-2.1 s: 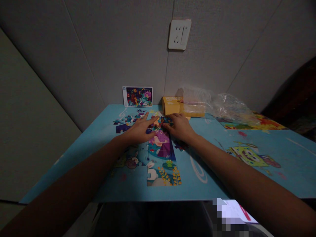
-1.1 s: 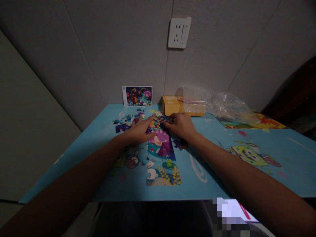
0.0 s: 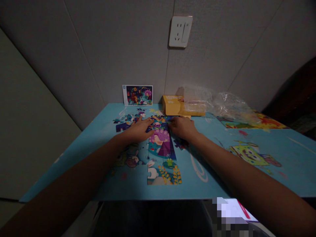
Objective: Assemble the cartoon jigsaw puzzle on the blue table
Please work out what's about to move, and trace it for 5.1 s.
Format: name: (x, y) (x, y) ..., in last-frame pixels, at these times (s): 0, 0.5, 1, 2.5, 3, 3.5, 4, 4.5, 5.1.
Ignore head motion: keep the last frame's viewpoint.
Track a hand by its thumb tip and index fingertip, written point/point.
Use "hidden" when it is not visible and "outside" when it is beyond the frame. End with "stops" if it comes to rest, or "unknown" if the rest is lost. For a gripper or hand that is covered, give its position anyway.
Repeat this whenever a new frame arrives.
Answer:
left hand: (154, 132)/(154, 120) (154, 131)/(156, 120) (155, 132)/(156, 122) (159, 126)/(156, 127) (156, 122)/(155, 125) (156, 124)/(155, 125) (155, 120)/(152, 122) (157, 125)/(155, 127) (151, 124)/(152, 121)
right hand: (170, 124)/(172, 123) (171, 122)/(172, 120) (168, 126)/(167, 122) (161, 122)/(158, 121) (159, 127)/(157, 120) (158, 127)/(162, 130) (159, 124)/(163, 128) (159, 127)/(162, 130) (171, 125)/(170, 122)

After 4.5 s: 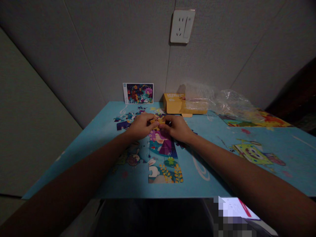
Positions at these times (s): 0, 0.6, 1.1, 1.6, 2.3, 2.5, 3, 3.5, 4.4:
left hand: (158, 123)/(155, 126) (152, 122)/(153, 119) (154, 125)/(156, 122) (158, 127)/(159, 125) (158, 124)/(157, 126) (158, 124)/(157, 126) (158, 126)/(158, 128) (159, 128)/(157, 131) (158, 120)/(155, 121)
right hand: (160, 126)/(163, 128) (172, 123)/(171, 120) (173, 123)/(177, 118) (165, 118)/(162, 118) (159, 124)/(157, 120) (159, 124)/(160, 126) (158, 124)/(162, 128) (158, 126)/(163, 132) (160, 123)/(165, 127)

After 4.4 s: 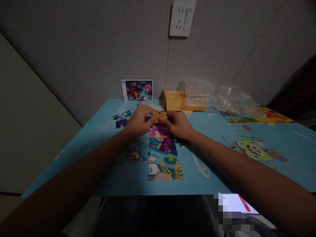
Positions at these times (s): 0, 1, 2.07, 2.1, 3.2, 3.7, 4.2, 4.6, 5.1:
purple puzzle piece with yellow back: (159, 118) (160, 119) (158, 121) (158, 121) (161, 118) (159, 120) (172, 114) (173, 117) (173, 118)
left hand: (157, 117)/(155, 119) (155, 116)/(155, 118) (158, 117)/(154, 123) (158, 118)/(154, 123) (157, 116)/(159, 116) (154, 121)/(159, 114) (139, 113)/(142, 110) (126, 106)/(127, 103) (133, 115)/(131, 113)
right hand: (160, 120)/(165, 124) (158, 123)/(164, 125) (158, 120)/(165, 126) (158, 120)/(165, 127) (161, 113)/(162, 121) (160, 120)/(160, 116) (175, 112)/(171, 112) (175, 117)/(174, 115) (175, 118)/(172, 116)

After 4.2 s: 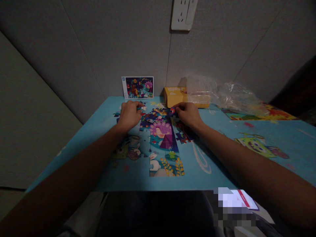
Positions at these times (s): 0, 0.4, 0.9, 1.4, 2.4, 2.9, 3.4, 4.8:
assembled puzzle section with peacock picture: (164, 144) (164, 144) (164, 144) (164, 144) (164, 145) (168, 146) (172, 146) (172, 146)
teal puzzle piece with white rabbit: (129, 111) (130, 111) (131, 112) (129, 110) (147, 120) (147, 117) (151, 148) (144, 155)
left hand: (140, 110)/(143, 107) (127, 104)/(128, 100) (134, 112)/(132, 111) (132, 112)/(130, 104) (149, 111)/(147, 112) (146, 109)/(145, 110) (153, 142)/(153, 140) (146, 147)/(141, 145)
right hand: (176, 109)/(172, 109) (176, 115)/(175, 112) (176, 115)/(173, 114) (172, 114)/(171, 113) (154, 143)/(150, 134) (155, 138)/(153, 133) (160, 127)/(159, 131) (159, 129)/(158, 130)

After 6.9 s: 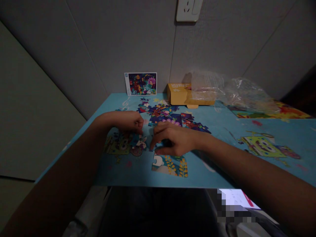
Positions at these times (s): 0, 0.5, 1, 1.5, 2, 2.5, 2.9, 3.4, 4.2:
assembled puzzle section with peacock picture: (169, 144) (176, 142) stops
teal puzzle piece with white rabbit: (140, 142) (145, 145) stops
left hand: (141, 134)/(137, 134) (144, 138)/(140, 137) (145, 140)/(143, 137) (146, 141)/(145, 139) stops
right hand: (158, 154)/(153, 152) (159, 158)/(164, 158) (160, 150)/(151, 150) (160, 151)/(148, 152) stops

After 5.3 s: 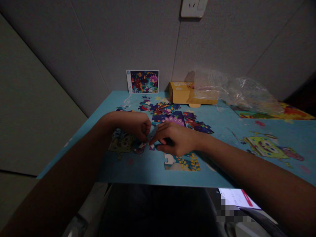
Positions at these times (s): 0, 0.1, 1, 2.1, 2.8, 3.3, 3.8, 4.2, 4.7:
dark puzzle piece with red pattern: (145, 107) (145, 107) (145, 107) hidden (145, 107) (146, 109) (150, 111) (153, 112) (153, 113)
left hand: (145, 141)/(145, 138) (147, 141)/(146, 137) (149, 141)/(148, 137) (146, 115)/(146, 115) (149, 112)/(143, 109) (147, 113)/(144, 102) unknown

